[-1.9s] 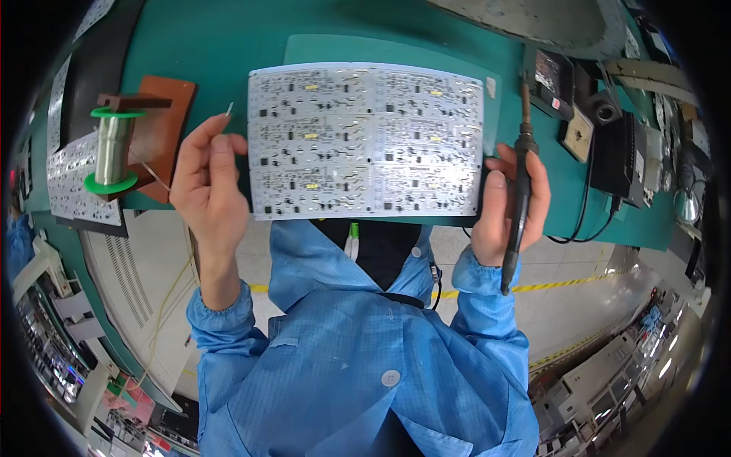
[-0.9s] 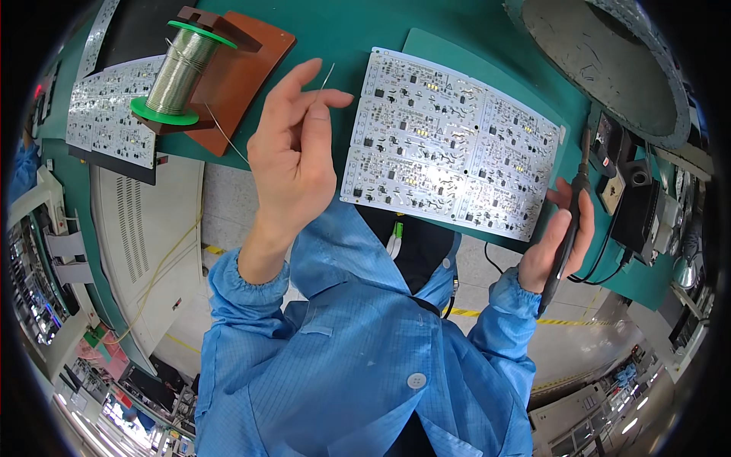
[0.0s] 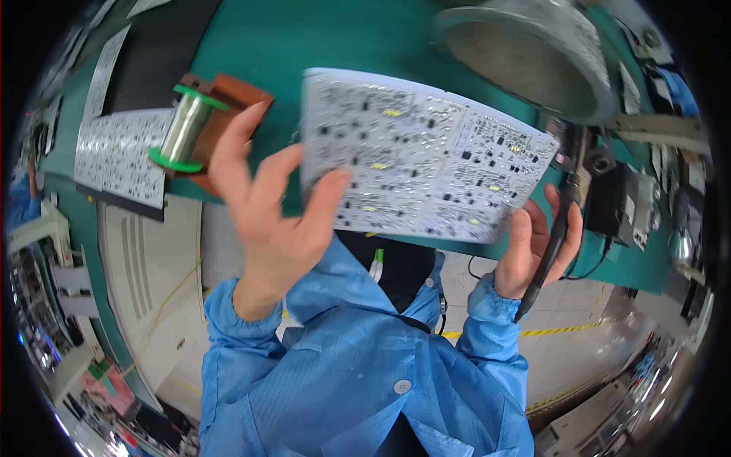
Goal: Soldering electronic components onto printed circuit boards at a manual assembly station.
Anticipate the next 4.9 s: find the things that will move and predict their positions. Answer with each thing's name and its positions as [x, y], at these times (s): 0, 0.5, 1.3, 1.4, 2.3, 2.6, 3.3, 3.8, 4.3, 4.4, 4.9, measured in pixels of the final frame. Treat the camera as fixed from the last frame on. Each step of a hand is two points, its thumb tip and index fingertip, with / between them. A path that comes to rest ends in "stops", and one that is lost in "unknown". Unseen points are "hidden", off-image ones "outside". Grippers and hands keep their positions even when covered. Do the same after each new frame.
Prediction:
black-handled soldering iron: [567, 206] [565, 235] [560, 235] [560, 239] [563, 240] [567, 234] [566, 231] [565, 231] [563, 226] [562, 226] [553, 228]
white circuit board panel: [428, 160] [424, 217] [431, 236] [433, 239] [463, 249] [472, 246] [467, 234] [453, 221] [439, 211] [437, 211] [427, 209]
thin solder wire: [299, 140] [283, 144] [288, 141] [292, 139] [292, 158] [290, 158] [297, 140] [297, 128] [297, 126] [295, 127] [298, 120]
left hand: [337, 174]/[307, 150] [304, 192]/[288, 158] [331, 191]/[301, 160] [338, 198]/[306, 161] [411, 227]/[396, 198] [420, 229]/[413, 200] [398, 203]/[401, 170] [355, 192]/[360, 151] [340, 185]/[341, 146] [340, 186]/[338, 145] [400, 221]/[353, 174]
right hand: [522, 213]/[572, 201] [523, 237]/[571, 235] [505, 264]/[533, 238] [508, 270]/[532, 244] [526, 259]/[539, 250] [534, 261]/[545, 244] [537, 254]/[548, 237] [531, 258]/[545, 236] [522, 255]/[541, 235] [524, 254]/[538, 235] [503, 252]/[529, 234]

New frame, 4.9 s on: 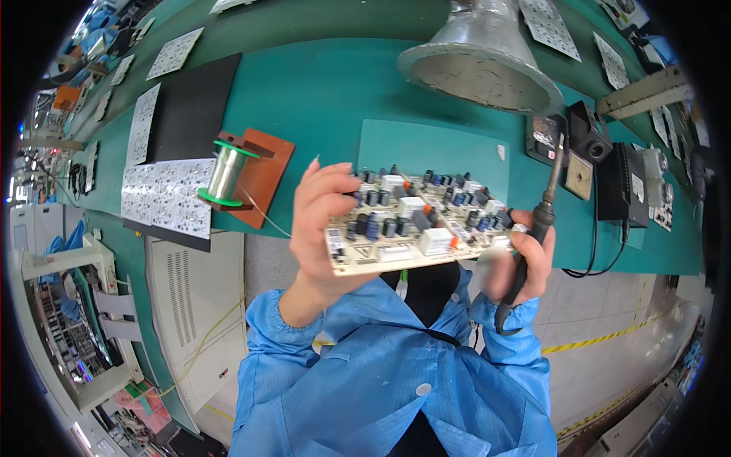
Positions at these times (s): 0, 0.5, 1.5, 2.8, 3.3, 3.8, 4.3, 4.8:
black-handled soldering iron: [540, 221] [542, 202] [548, 222] [537, 216] [537, 213] [571, 77] [582, 61] [590, 47]
white circuit board panel: [420, 221] [409, 227] [400, 232] outside [302, 10] [294, 8] [291, 7] [284, 8]
thin solder wire: [314, 163] [261, 210] hidden [308, 200] stops
left hand: [400, 233]/[351, 198] [365, 226]/[318, 201] [342, 207]/[306, 182] outside [358, 19]/[327, 7] [345, 21]/[323, 6] [355, 19]/[327, 7] [352, 20]/[325, 9]
right hand: [497, 250]/[518, 230] [519, 241]/[529, 218] [486, 240]/[533, 233] [504, 237]/[529, 219] [513, 238]/[528, 220] [556, 63]/[560, 46] [528, 42]/[523, 25] [592, 44]/[589, 22]

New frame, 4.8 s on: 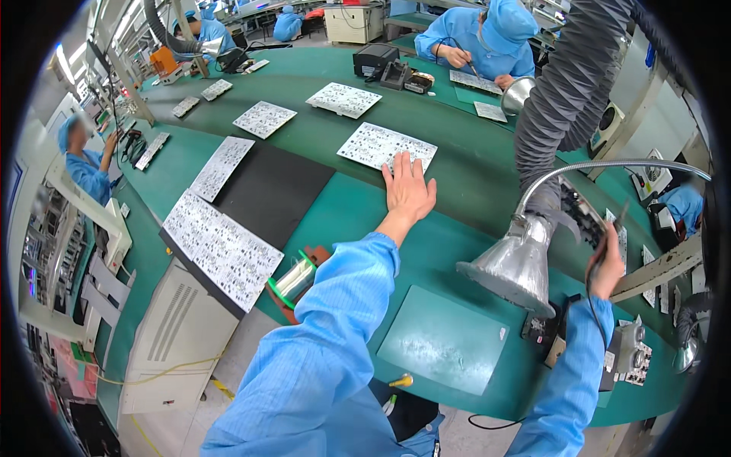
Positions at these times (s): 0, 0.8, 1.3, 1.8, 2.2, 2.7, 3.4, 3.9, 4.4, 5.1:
black-handled soldering iron: [602, 246] [558, 439] [495, 432] [512, 391] [462, 368] [466, 377] [460, 393] [431, 394] [419, 392] [415, 391]
white circuit board panel: [584, 214] [478, 424] [472, 367] [463, 363] [439, 347] stops
thin solder wire: [353, 328] [353, 328] [353, 328] [353, 328] [374, 319] [333, 361] [410, 415] [369, 375] stops
left hand: [431, 183]/[414, 162] [463, 442]/[458, 423] [413, 365]/[411, 355] [387, 346]/[389, 317] [373, 325]/[374, 318] [382, 385]/[384, 384] [403, 417]/[404, 412] [373, 373]/[367, 374] [378, 368]/[373, 372] [379, 368]/[373, 371]
right hand: [604, 243]/[608, 223] outside/[536, 456] [454, 439]/[510, 419] [463, 413]/[494, 405] [455, 390]/[446, 376] [433, 402]/[453, 383] [429, 415]/[446, 407] [426, 416]/[437, 399] [417, 402]/[423, 396] [414, 401]/[419, 395]

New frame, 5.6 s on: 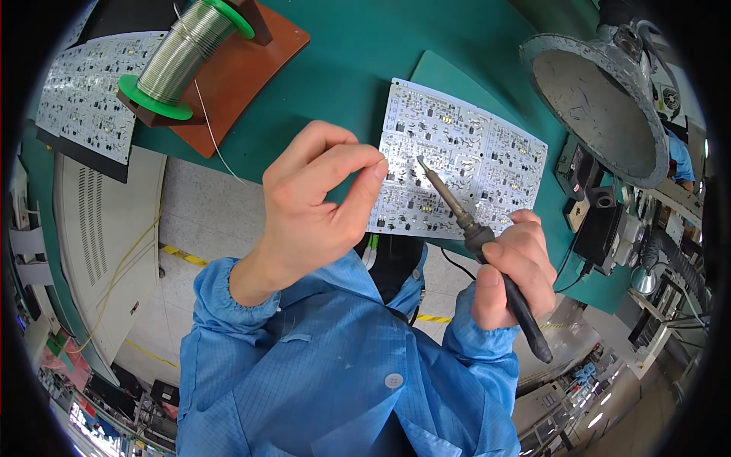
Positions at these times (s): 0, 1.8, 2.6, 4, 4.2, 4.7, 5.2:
black-handled soldering iron: [480, 240] [462, 218] [495, 224] [526, 227] [530, 226] [542, 235] [542, 240]
white circuit board panel: [459, 162] [459, 162] [459, 162] [440, 162] [443, 163] [451, 166] [451, 166]
thin solder wire: [383, 161] hidden [367, 159] [329, 139] [331, 152] [407, 195] [422, 181]
right hand: [477, 268]/[489, 250] [466, 238]/[476, 223] [500, 250]/[507, 229] [487, 239]/[527, 226] [491, 239]/[527, 223] [524, 263]/[545, 234] [532, 271]/[547, 246]

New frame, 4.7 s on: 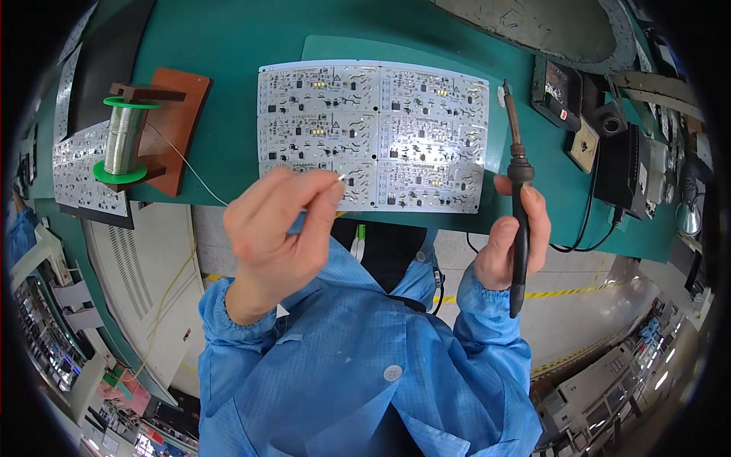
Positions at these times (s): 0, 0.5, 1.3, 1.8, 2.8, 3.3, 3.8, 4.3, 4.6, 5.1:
black-handled soldering iron: [520, 183] [508, 188] [461, 188] [458, 187] [467, 181] [493, 179] [485, 140] [471, 126] [489, 131] [558, 164]
thin solder wire: [339, 179] [349, 158] [376, 142] [377, 141] [380, 131] [381, 126] [382, 82] [388, 79] [372, 78] [299, 121]
left hand: [333, 189]/[332, 181] [336, 162]/[340, 155] [364, 154]/[367, 149] [358, 151]/[366, 146] unknown
right hand: [503, 223]/[527, 181] [501, 232]/[520, 195] [463, 209]/[470, 193] [461, 208]/[467, 192] [468, 204]/[477, 185] [497, 202]/[503, 181] [488, 159]/[497, 140] [473, 144]/[482, 126] [496, 153]/[501, 131] [547, 163]/[562, 142]

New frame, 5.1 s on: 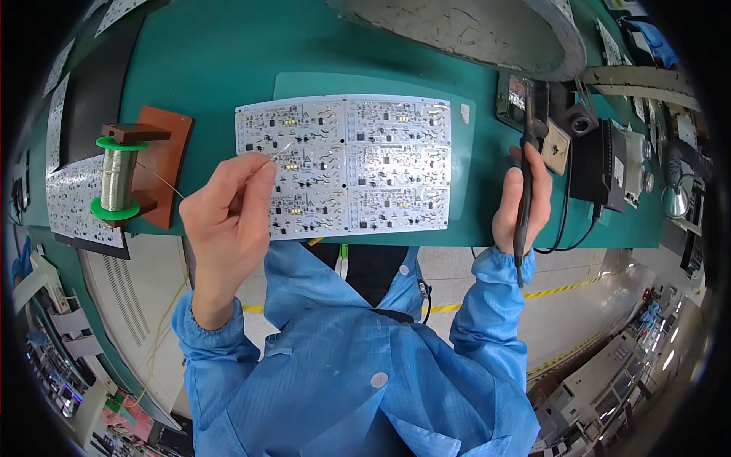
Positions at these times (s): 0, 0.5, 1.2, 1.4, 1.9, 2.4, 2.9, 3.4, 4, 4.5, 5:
black-handled soldering iron: [527, 171] [525, 180] [529, 184] [530, 179] [493, 175] [532, 195] [513, 217] [512, 219] [513, 227] [522, 224] [528, 210]
white circuit board panel: [345, 167] [345, 167] [345, 167] [345, 167] [346, 161] [347, 215] [361, 257] [355, 265] [361, 276] [377, 281] [400, 262]
thin solder wire: [274, 158] [215, 147] [213, 149] [215, 150] [225, 153] [217, 169] [228, 190] [226, 185] [222, 199] [202, 210] [186, 210]
left hand: [265, 173]/[265, 166] [209, 173]/[211, 151] [214, 177]/[222, 152] [217, 180]/[226, 155] [249, 169]/[245, 157] [242, 223]/[178, 210] [223, 268]/[194, 260] [241, 233]/[198, 193] [256, 250]/[217, 220] [288, 263]/[248, 232] [321, 250]/[274, 230]
right hand: [515, 172]/[530, 149] [516, 187]/[532, 160] [522, 181]/[538, 156] [523, 183]/[537, 157] [454, 187]/[492, 155] [455, 220]/[540, 187] [455, 259]/[498, 217] [454, 259]/[485, 228] [460, 275]/[485, 238] [488, 269]/[499, 230] [502, 245]/[508, 217]

